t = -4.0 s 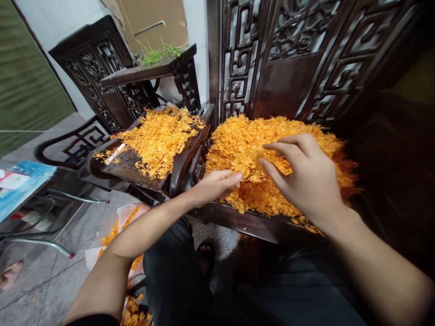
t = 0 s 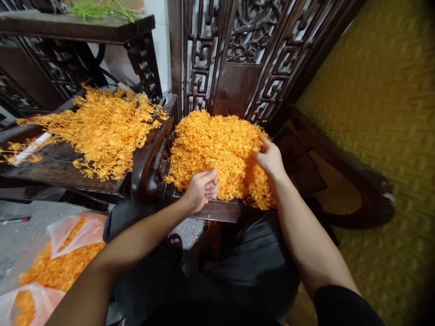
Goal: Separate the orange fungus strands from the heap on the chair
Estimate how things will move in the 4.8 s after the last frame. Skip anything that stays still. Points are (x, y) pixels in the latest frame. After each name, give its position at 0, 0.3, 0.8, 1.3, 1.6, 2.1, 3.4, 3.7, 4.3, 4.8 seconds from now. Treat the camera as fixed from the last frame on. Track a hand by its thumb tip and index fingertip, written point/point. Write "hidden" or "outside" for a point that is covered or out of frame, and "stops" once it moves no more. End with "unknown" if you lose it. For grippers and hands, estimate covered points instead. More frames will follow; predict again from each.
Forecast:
orange branched fungus strand: (223, 167) (217, 164) (221, 164) (219, 167) (219, 173) (221, 177) (221, 180) (220, 183) (226, 187) (223, 181)
left hand: (220, 171)/(214, 185) (211, 163)/(210, 178) (217, 168)/(208, 184) (214, 165)/(209, 179) (214, 179)/(213, 185) (215, 184)/(213, 191) (212, 177)/(202, 187) (214, 188)/(206, 190) (216, 192)/(206, 197) (215, 185)/(202, 192)
right hand: (256, 150)/(258, 136) (229, 161)/(229, 152) (232, 157)/(234, 155) (245, 146)/(244, 146) (215, 177)/(209, 157) (217, 187)/(211, 169) (248, 145)/(245, 139) (227, 188)/(214, 173) (233, 185)/(232, 185) (256, 149)/(253, 149)

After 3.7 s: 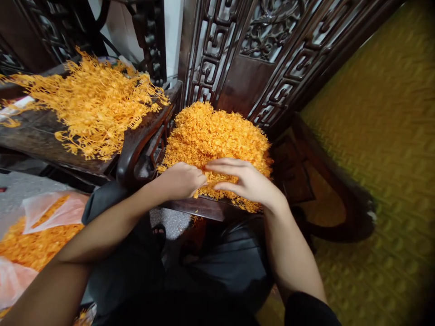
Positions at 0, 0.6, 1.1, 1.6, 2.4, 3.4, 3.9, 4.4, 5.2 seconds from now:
orange branched fungus strand: (212, 178) (218, 183) (216, 176) (223, 168) (218, 183) (217, 161) (206, 164) (212, 165) (229, 174)
left hand: (205, 183)/(197, 184) (207, 187)/(196, 190) (207, 179)/(192, 185) (210, 183)/(196, 188) (210, 187)/(196, 193) (212, 170)/(202, 184) (200, 168)/(191, 181) (206, 169)/(196, 182) (214, 186)/(202, 199)
right hand: (218, 184)/(208, 167) (225, 182)/(224, 182) (253, 150)/(251, 149) (239, 165)/(233, 143) (224, 184)/(220, 178) (226, 134)/(229, 149) unknown

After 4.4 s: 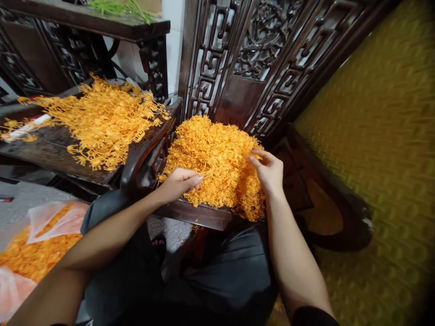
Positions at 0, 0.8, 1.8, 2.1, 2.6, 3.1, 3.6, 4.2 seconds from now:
orange branched fungus strand: (209, 174) (225, 182) (215, 183) (212, 167) (210, 169) (218, 193) (217, 196) (215, 199)
left hand: (203, 177)/(195, 190) (211, 194)/(200, 206) (207, 185)/(193, 200) (203, 171)/(196, 185) (208, 165)/(203, 179) (211, 196)/(198, 203) (205, 205)/(201, 207) (207, 205)/(197, 209)
right hand: (251, 155)/(254, 152) (241, 163)/(236, 159) (278, 146)/(266, 159) (235, 165)/(231, 165) (219, 167)/(222, 175) (264, 149)/(259, 152) (247, 186)/(226, 174) (262, 154)/(265, 151)

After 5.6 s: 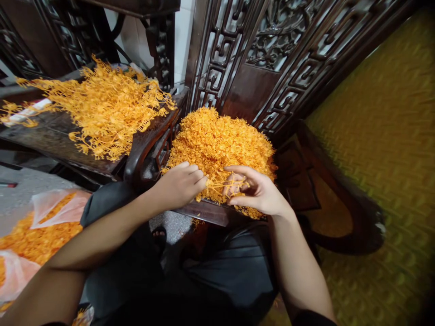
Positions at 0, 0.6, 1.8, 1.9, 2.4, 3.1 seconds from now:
orange branched fungus strand: (220, 185) (222, 187) (209, 198) (207, 208) outside outside
left hand: (203, 185)/(203, 183) (204, 186)/(202, 186) (203, 206)/(205, 183) (193, 209)/(198, 194) (238, 288)/(254, 267) outside/(299, 306)
right hand: (230, 204)/(224, 170) (224, 198)/(220, 172) (224, 213)/(221, 222) (225, 225)/(226, 238) outside outside

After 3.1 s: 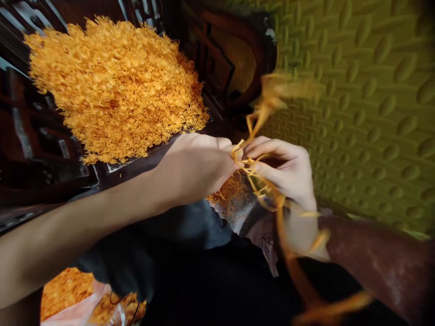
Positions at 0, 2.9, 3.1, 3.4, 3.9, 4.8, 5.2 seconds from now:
left hand: (238, 163)/(226, 164) outside outside outside outside outside outside

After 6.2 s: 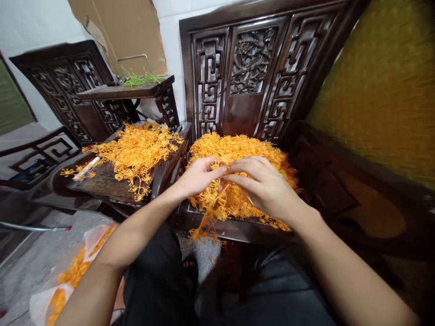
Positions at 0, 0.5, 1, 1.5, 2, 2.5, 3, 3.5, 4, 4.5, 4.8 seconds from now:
orange branched fungus strand: (216, 195) (228, 200) (244, 199) (239, 190) (231, 188) (237, 185) (238, 180) (231, 185) (228, 195) (237, 200) (241, 207)
left hand: (229, 168)/(227, 171) (219, 184)/(217, 175) (233, 193)/(233, 195) (222, 179)/(222, 179) (206, 171)/(205, 173) (222, 177)/(212, 186) (233, 176)/(232, 178) (235, 177)/(239, 161) (222, 152)/(219, 163) (226, 192)/(237, 158) (220, 190)/(242, 175)
right hand: (240, 183)/(226, 182) (238, 187)/(228, 186) (248, 192)/(242, 187) (251, 193)/(253, 195) (253, 200)/(258, 199) (245, 190)/(240, 183) (234, 170)/(227, 170) (229, 175)/(230, 188) (217, 204)/(217, 200) (225, 195)/(228, 196) (226, 199)/(228, 201)

